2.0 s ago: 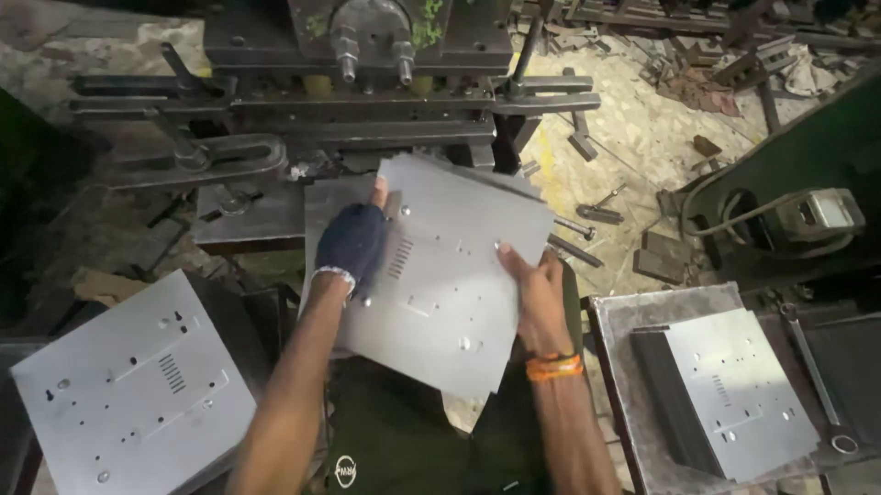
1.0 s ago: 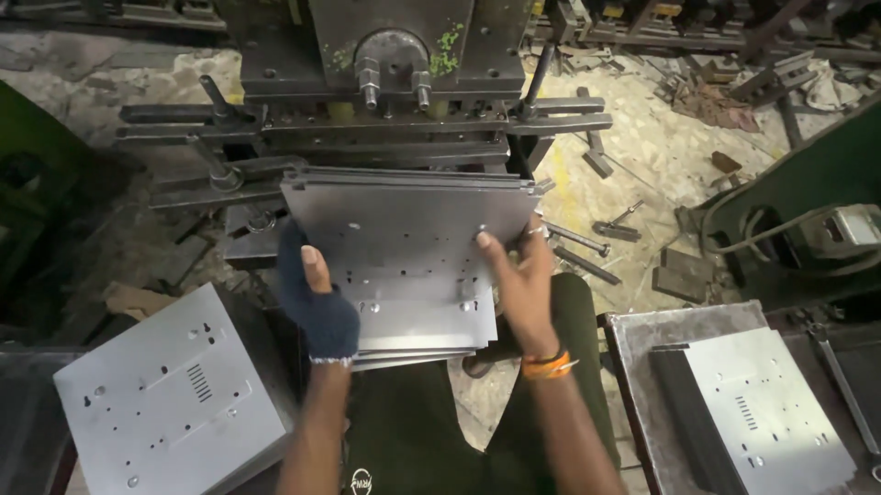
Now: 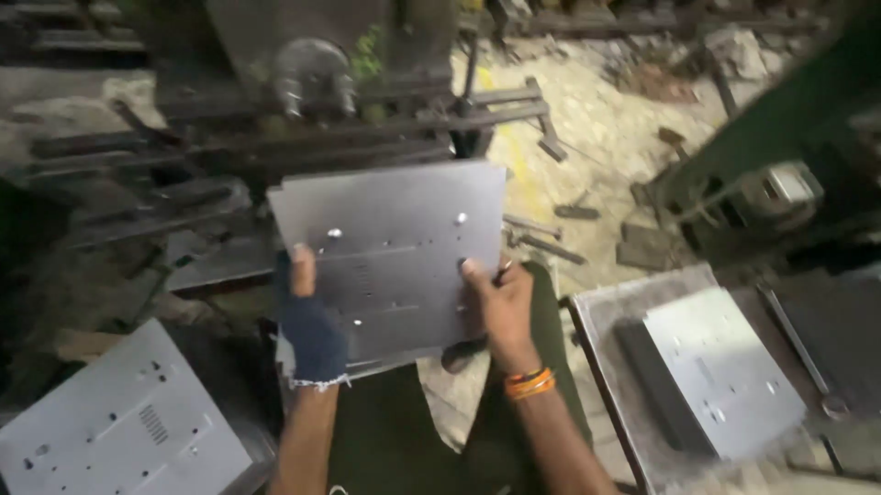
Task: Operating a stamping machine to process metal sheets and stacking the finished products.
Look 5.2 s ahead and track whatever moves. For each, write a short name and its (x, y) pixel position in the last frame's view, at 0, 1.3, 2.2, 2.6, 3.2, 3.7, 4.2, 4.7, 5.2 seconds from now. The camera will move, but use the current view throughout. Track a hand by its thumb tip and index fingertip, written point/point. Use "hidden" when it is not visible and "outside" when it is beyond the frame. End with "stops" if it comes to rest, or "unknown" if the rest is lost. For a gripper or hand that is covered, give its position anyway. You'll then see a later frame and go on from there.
bunch of punched metal sheets: (392, 261) (703, 341) (702, 351) (721, 363) stops
bunch of punched metal sheets: (374, 336) (374, 336) (374, 336) (374, 336) (351, 271) (346, 291) (349, 282) (365, 286) (367, 289)
left hand: (301, 264)/(303, 246) (628, 329)/(654, 351) (605, 323)/(630, 335) (498, 292)/(524, 294) (314, 307)/(272, 293) (300, 310)/(292, 298) (327, 309)/(271, 294) (334, 317)/(287, 292) (310, 284)/(274, 270)
right hand: (464, 264)/(464, 265) (700, 332)/(732, 328) (702, 330)/(732, 329) (544, 288)/(548, 277) (411, 293)/(427, 265) (414, 303)/(419, 289) (408, 291)/(425, 286) (431, 287)/(440, 286) (423, 268)/(430, 271)

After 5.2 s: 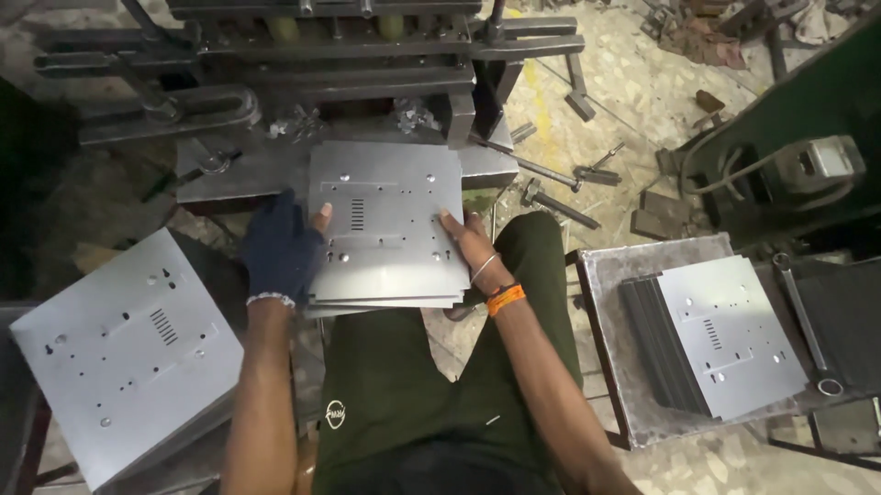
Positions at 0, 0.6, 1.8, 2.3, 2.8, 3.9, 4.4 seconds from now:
bunch of punched metal sheets: (387, 220) (390, 222) (412, 239) (414, 228) (382, 194) (350, 205) (383, 192)
left hand: (328, 210)/(291, 193) (349, 228)/(313, 195) (376, 242)/(340, 190) (362, 213)/(343, 190) (290, 133)/(326, 181) (261, 234)/(271, 215) (290, 198)/(284, 182)
right hand: (442, 209)/(447, 213) (449, 215)/(444, 213) (484, 233)/(466, 228) (468, 235)/(475, 219) (450, 201)/(458, 178) (434, 206)/(456, 166) (457, 203)/(463, 189)

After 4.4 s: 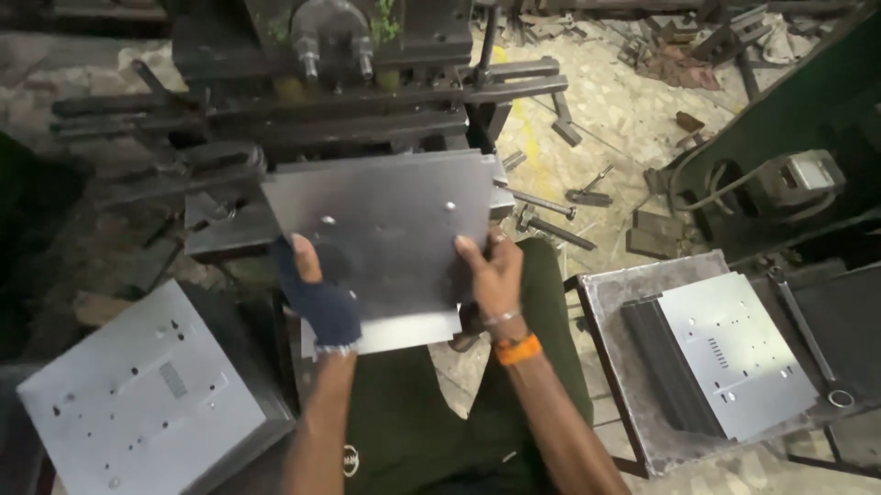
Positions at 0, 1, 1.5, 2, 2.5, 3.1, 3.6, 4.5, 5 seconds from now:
bunch of punched metal sheets: (388, 241) (750, 345) (746, 343) (735, 334) (701, 296) stops
punched metal sheet: (140, 396) (140, 396) (140, 396) (140, 396) (140, 396) (135, 352) (174, 329) (362, 175) (368, 176)
left hand: (295, 247)/(288, 231) (698, 368)/(681, 370) (667, 339)/(683, 343) (659, 324)/(661, 339) (446, 265)/(467, 261) (63, 425)/(78, 454) (175, 405)/(173, 397) (309, 180)/(298, 191) (309, 178)/(298, 205)
right hand: (457, 241)/(462, 227) (746, 323)/(780, 328) (712, 324)/(746, 318) (716, 315)/(753, 312) (536, 271)/(538, 258) (205, 372)/(227, 343) (270, 343)/(265, 308) (437, 160)/(447, 164) (438, 159)/(440, 170)

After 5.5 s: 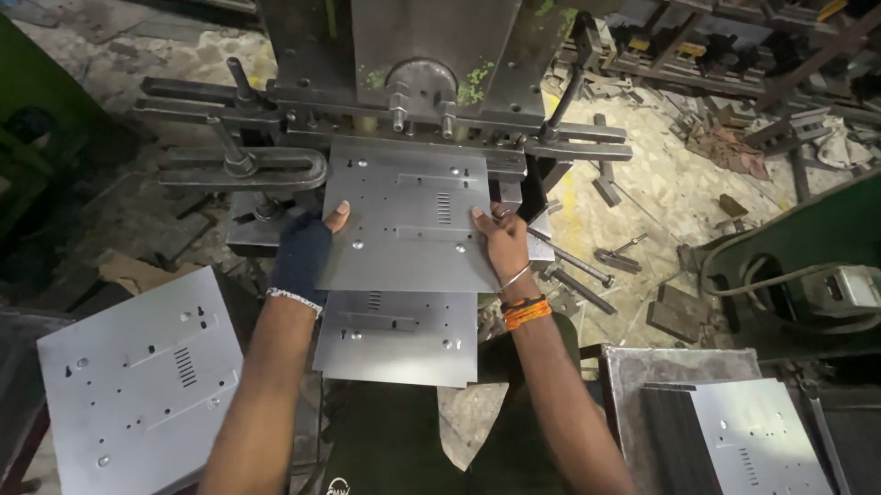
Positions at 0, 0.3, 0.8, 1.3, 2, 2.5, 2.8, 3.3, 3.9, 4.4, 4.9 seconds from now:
punched metal sheet: (409, 216) (410, 226) (412, 303) (422, 236) (406, 227) (391, 272) (373, 319) stops
punched metal sheet: (145, 385) (145, 385) (145, 385) (145, 385) (145, 385) (145, 385) (145, 385) (162, 383) (422, 229) (413, 220) (418, 236)
left hand: (346, 206)/(342, 212) (332, 216)/(363, 217) (345, 301)/(383, 288) (375, 213)/(373, 222) (359, 196)/(343, 191) (316, 252)/(314, 239) (117, 375)/(57, 387) (91, 389)/(81, 404) (383, 221)/(374, 206) (364, 197)/(342, 181) (360, 228)/(356, 211)
right hand: (475, 213)/(473, 212) (456, 215)/(488, 203) (398, 287)/(400, 223) (490, 225)/(491, 209) (477, 210)/(479, 206) (468, 235)/(484, 219) (267, 350)/(286, 308) (241, 395)/(242, 364) (492, 229)/(493, 231) (474, 213)/(497, 231) (460, 217)/(496, 202)

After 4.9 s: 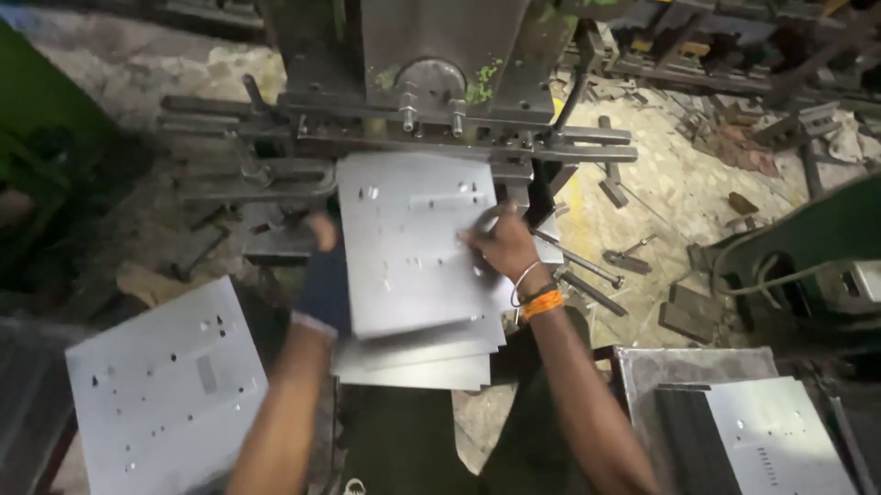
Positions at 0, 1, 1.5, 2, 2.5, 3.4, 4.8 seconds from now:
punched metal sheet: (420, 245) (421, 238) (412, 229) (411, 237) (421, 347) stops
punched metal sheet: (168, 392) (168, 392) (168, 392) (168, 392) (168, 392) (165, 403) (428, 264)
left hand: (362, 239)/(358, 221) (370, 219)/(341, 201) (362, 206)/(356, 207) (364, 222)/(354, 215) (154, 373)/(127, 369) (68, 424)/(89, 442) (375, 271)/(373, 257)
right hand: (461, 225)/(496, 209) (489, 223)/(501, 229) (476, 212)/(472, 206) (479, 220)/(485, 209) (289, 359)/(297, 327) (221, 430)/(240, 390) (499, 257)/(503, 255)

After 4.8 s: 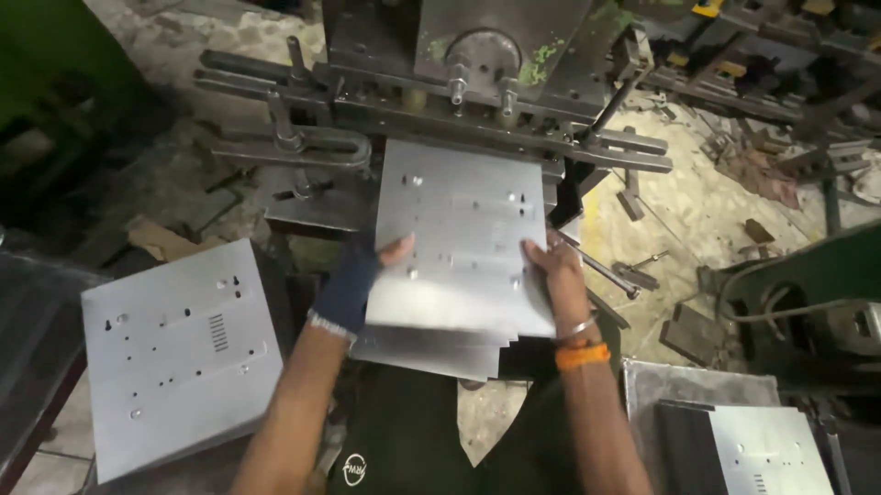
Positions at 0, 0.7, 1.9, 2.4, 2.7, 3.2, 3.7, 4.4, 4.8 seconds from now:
punched metal sheet: (461, 238) (448, 205) (425, 256) (445, 298) (471, 229) (452, 215) (448, 205) (445, 255) (447, 267)
left hand: (408, 238)/(404, 226) (390, 189)/(386, 188) (360, 239)/(401, 235) (385, 291)/(403, 288) (412, 211)/(425, 221) (386, 186)/(395, 185) (385, 171)/(395, 179) (338, 231)/(327, 218) (108, 401)/(61, 392)
right hand: (530, 242)/(532, 241) (510, 203)/(510, 200) (471, 234)/(477, 196) (440, 274)/(464, 219) (538, 222)/(549, 201) (524, 197)/(523, 201) (518, 193)/(514, 193) (509, 220)/(516, 202) (252, 363)/(273, 332)

